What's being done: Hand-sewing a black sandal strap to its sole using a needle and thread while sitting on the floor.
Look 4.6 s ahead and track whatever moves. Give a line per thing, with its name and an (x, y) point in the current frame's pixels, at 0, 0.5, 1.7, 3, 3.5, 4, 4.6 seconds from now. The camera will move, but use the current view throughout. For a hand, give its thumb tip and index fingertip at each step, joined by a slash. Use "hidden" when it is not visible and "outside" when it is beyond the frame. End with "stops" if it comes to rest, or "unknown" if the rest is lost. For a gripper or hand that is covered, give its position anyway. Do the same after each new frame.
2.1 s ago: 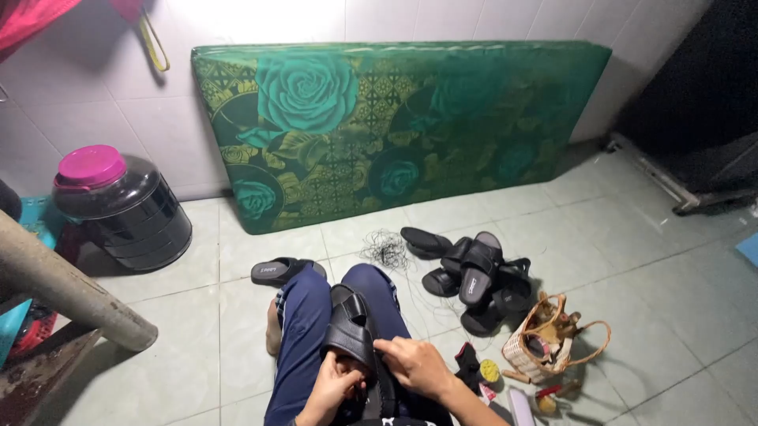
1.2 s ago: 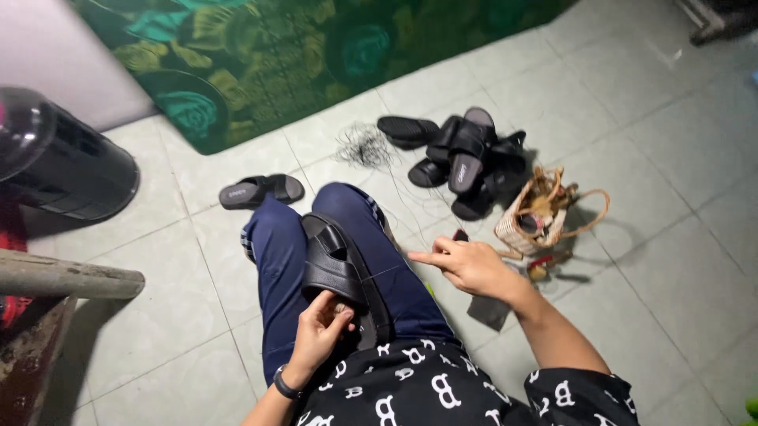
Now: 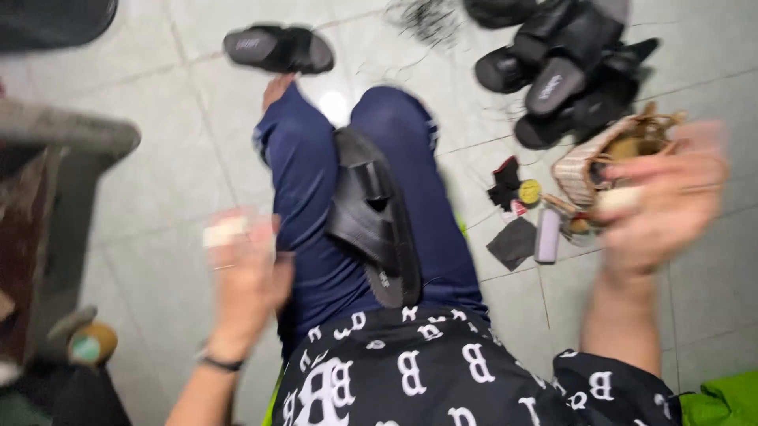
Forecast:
black leather slide sandal: (374, 219) (364, 210) (366, 202) (364, 202) (373, 204) stops
wooden-handled sewing awl needle: (634, 195) (408, 250) (411, 236) (391, 219) (394, 219) hidden hidden
left hand: (248, 265)/(247, 219) (294, 233)/(309, 250) (393, 271)/(393, 218) (366, 272)/(380, 263) (384, 249)/(370, 225) (368, 261)/(370, 236) (358, 250)/(361, 236)
right hand: (690, 168)/(713, 130) (408, 223)/(377, 213) (410, 246)/(407, 240) (398, 227)/(391, 220) (406, 220)/(390, 208) (416, 266)/(392, 275) (417, 254)/(410, 252)

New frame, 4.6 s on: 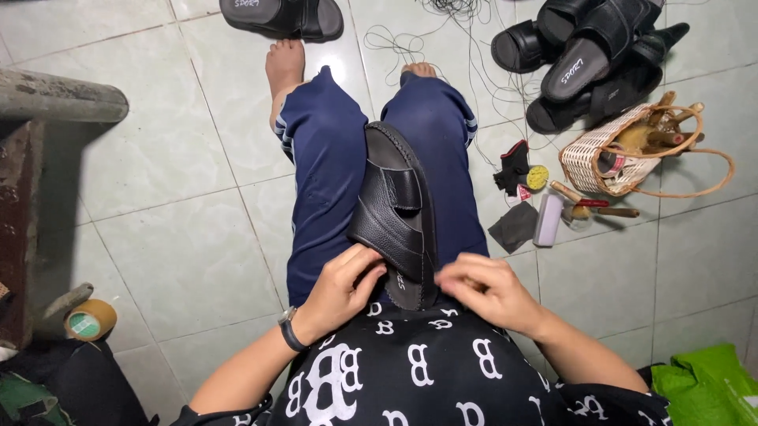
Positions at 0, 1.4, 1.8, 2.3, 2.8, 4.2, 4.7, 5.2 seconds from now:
black leather slide sandal: (398, 214) (391, 215) (386, 215) (389, 207) (390, 205) (386, 203) (391, 207) (391, 208)
wooden-handled sewing awl needle: hidden (439, 276) (426, 262) (420, 239) (422, 238) (420, 237) (421, 245) (427, 253)
black sewing thread: hidden (363, 263) (333, 234) hidden hidden hidden hidden hidden
left hand: (385, 267)/(389, 253) (346, 258)/(358, 281) (300, 222)/(315, 250) (412, 279)/(407, 209) (360, 266)/(334, 231) (396, 263)/(383, 229) (400, 259)/(387, 236) (371, 284)/(385, 248)
right hand: (446, 277)/(439, 274) (432, 255)/(411, 227) (428, 246)/(409, 223) (443, 247)/(415, 231) (431, 249)/(420, 229) (448, 244)/(416, 225) (432, 250)/(421, 236) (445, 315)/(427, 311)

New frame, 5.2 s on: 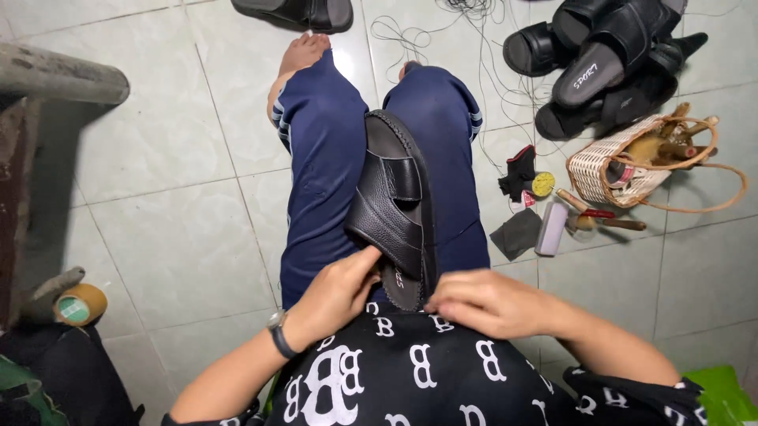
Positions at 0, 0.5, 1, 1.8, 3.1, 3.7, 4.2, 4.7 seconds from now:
wooden-handled sewing awl needle: (430, 253) (436, 262) (441, 271) (427, 243) (447, 249) (432, 242) (426, 243) (463, 257)
black sewing thread: hidden (268, 230) hidden hidden hidden hidden hidden (437, 255)
left hand: (372, 282)/(388, 246) (216, 252)/(220, 205) (346, 279)/(366, 302) (423, 284)/(431, 215) (406, 269)/(400, 248) (400, 268)/(388, 239) (400, 265)/(387, 240) (386, 268)/(377, 254)
right hand: (446, 316)/(428, 312) (717, 238)/(704, 233) (439, 247)/(418, 224) (451, 250)/(427, 236) (471, 256)/(445, 232) (459, 252)/(432, 232) (434, 253)/(424, 236) (485, 264)/(456, 238)

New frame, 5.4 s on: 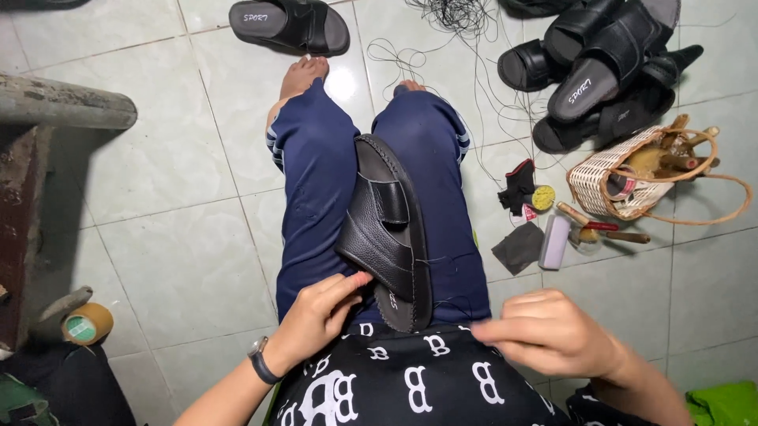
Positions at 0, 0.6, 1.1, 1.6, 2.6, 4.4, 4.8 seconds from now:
wooden-handled sewing awl needle: hidden hidden (739, 162) (428, 279) (423, 258) (693, 236) (434, 280)
black sewing thread: (441, 260) (434, 272) (262, 246) hidden hidden (445, 242) hidden
left hand: (353, 302)/(371, 273) (355, 300)/(365, 284) (196, 264)/(208, 232) (350, 303)/(359, 315) (400, 293)/(377, 241) (223, 271)/(225, 222) (339, 300)/(349, 316)
right hand: (487, 334)/(466, 311) (465, 280)/(445, 258) (708, 156)/(706, 152) (443, 245)/(408, 227) (434, 265)/(419, 246) (670, 221)/(687, 239) (435, 253)/(413, 234)

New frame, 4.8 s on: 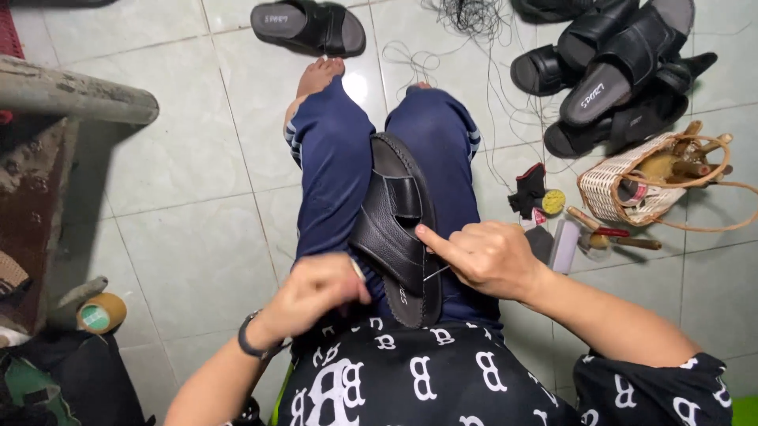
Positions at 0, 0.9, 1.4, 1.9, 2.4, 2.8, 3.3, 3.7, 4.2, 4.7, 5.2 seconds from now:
wooden-handled sewing awl needle: (438, 272) (426, 246) (425, 248) (422, 244) (512, 224) (491, 230) (465, 237) (445, 243) (436, 248) (418, 247) (425, 239)
black sewing thread: hidden hidden hidden hidden (449, 235) (431, 244) (267, 239) (342, 240) (310, 225) hidden hidden
left hand: (344, 291)/(354, 308) (417, 299)/(415, 226) (388, 275)/(371, 222) (386, 289)/(394, 280) (385, 276)/(378, 244) (368, 288)/(374, 262) (221, 264)/(234, 240) (341, 262)/(326, 269) (289, 220)/(287, 228) (423, 293)/(411, 223) (367, 311)/(374, 308)
right hand: (439, 246)/(417, 227) (450, 253)/(422, 237) (434, 254)/(419, 234) (435, 255)/(421, 233) (530, 243)/(480, 213) (447, 258)/(443, 247) (654, 188)/(648, 172) (453, 245)/(439, 210) (441, 250)/(419, 224) (433, 248)/(414, 233) (439, 250)/(425, 230)

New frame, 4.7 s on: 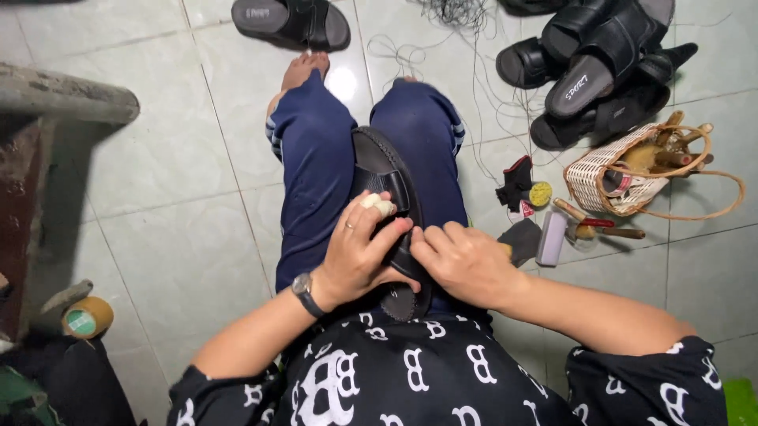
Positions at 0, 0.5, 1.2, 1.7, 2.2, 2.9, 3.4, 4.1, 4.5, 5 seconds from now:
wooden-handled sewing awl needle: (416, 244) (423, 236) (502, 213) (471, 227) (443, 241) (427, 243) (420, 240) (420, 239) (428, 241) hidden
black sewing thread: hidden hidden (450, 229) (426, 245) (343, 241) hidden hidden hidden (415, 242) (425, 241)
left hand: (421, 290)/(409, 220) (364, 308)/(372, 305) (393, 269)/(380, 250) (347, 276)/(350, 254) (339, 256)/(327, 250) (374, 267)/(370, 212) (421, 280)/(410, 224) (382, 300)/(395, 296) (389, 272)/(380, 248) (377, 284)/(385, 263)
right hand: (432, 245)/(412, 230) (437, 247)/(424, 227) (515, 230)/(473, 211) (452, 255)/(450, 251) (472, 232)/(451, 203) (453, 251)/(425, 230) (435, 251)/(413, 231) (430, 244)/(420, 224) (459, 246)/(436, 229) (449, 285)/(436, 289)

